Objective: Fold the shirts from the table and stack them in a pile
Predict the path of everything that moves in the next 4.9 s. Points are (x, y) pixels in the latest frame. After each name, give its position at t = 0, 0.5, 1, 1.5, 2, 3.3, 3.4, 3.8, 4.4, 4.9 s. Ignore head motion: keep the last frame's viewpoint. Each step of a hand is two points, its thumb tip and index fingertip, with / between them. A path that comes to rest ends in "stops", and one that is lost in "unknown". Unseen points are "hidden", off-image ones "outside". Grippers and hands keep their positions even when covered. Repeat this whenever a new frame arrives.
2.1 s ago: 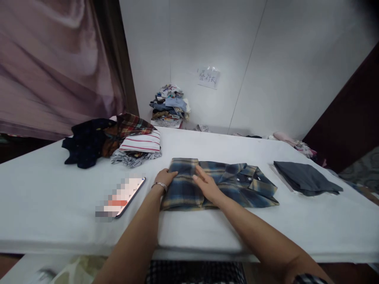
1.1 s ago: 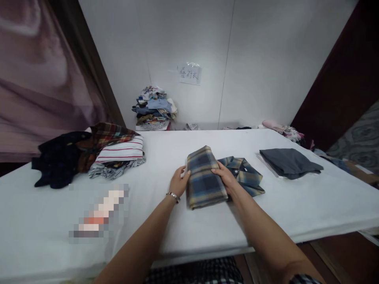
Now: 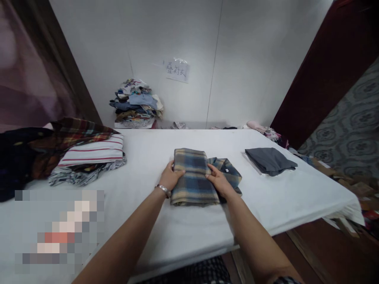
blue and tan plaid shirt: (204, 177) (201, 182) (202, 184) (200, 184) (200, 184) (181, 192) stops
left hand: (186, 173)/(179, 163) (187, 171)/(181, 160) (191, 178)/(184, 169) (191, 167)/(188, 163) (203, 166)/(202, 160) (156, 194)/(155, 185) (157, 196)/(157, 187) (155, 185)/(154, 177) (181, 189)/(178, 178) (154, 185)/(151, 183)
right hand: (206, 175)/(205, 163) (204, 178)/(202, 167) (187, 174)/(189, 164) (223, 202)/(221, 195) (208, 192)/(208, 194) (206, 191)/(208, 177) (206, 194)/(206, 180) (204, 189)/(202, 173) (185, 186)/(188, 174) (205, 189)/(204, 179)

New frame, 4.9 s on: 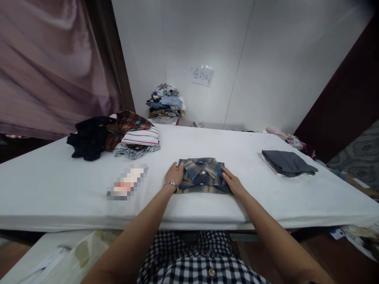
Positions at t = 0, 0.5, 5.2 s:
blue and tan plaid shirt: (202, 176) (206, 176) (264, 154)
left hand: (182, 165)/(179, 165) (195, 170)/(197, 172) (194, 210)/(195, 208)
right hand: (222, 174)/(220, 169) (224, 193)/(218, 196) (234, 160)/(231, 158)

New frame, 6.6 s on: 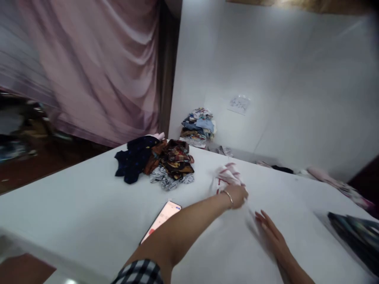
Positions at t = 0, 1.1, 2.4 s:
white shirt with red stripes: (228, 178) (245, 209) (245, 214)
left hand: (247, 213)/(249, 212) (250, 240)/(250, 240) (215, 238)/(215, 238)
right hand: (262, 223)/(261, 210) (270, 218)/(267, 208) (287, 209)/(278, 208)

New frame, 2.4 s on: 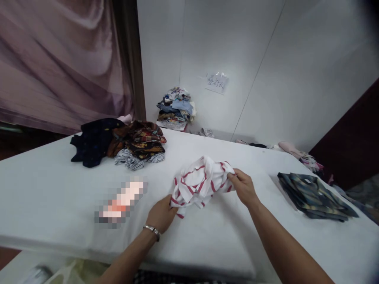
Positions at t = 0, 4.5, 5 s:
white shirt with red stripes: (198, 183) (219, 195) (209, 179)
left hand: (174, 206)/(174, 206) (180, 174)/(176, 173) (180, 148)/(178, 146)
right hand: (230, 173)/(226, 174) (269, 179)/(269, 175) unknown

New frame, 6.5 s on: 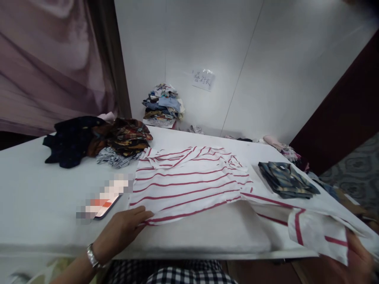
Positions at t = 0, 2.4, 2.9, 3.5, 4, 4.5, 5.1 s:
white shirt with red stripes: (189, 183) (189, 181) (188, 178) (189, 178) (193, 179) (199, 178) (187, 177)

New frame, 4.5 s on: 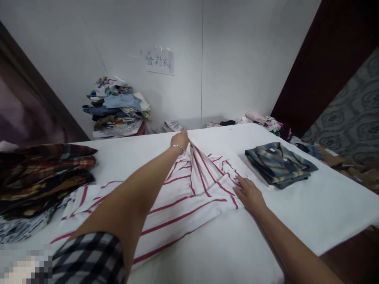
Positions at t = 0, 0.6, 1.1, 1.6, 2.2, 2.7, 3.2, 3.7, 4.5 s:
white shirt with red stripes: (175, 201) (150, 214) (155, 215) (160, 209) (155, 210) (151, 212) (160, 210) (166, 209) (166, 210)
left hand: (185, 136)/(185, 136) (140, 141)/(144, 138) (102, 223)/(103, 230) (80, 261)/(107, 244) outside/(102, 260) outside/(107, 258) outside/(91, 267) (135, 208)/(133, 205) (127, 214)/(132, 210)
right hand: (235, 188)/(234, 178) (238, 186)/(235, 186) (242, 187)/(237, 185) (243, 190)/(239, 188) (247, 193)/(242, 191) (250, 192)/(242, 186) (215, 210)/(212, 194) (188, 198)/(183, 184) (149, 179)/(146, 174)

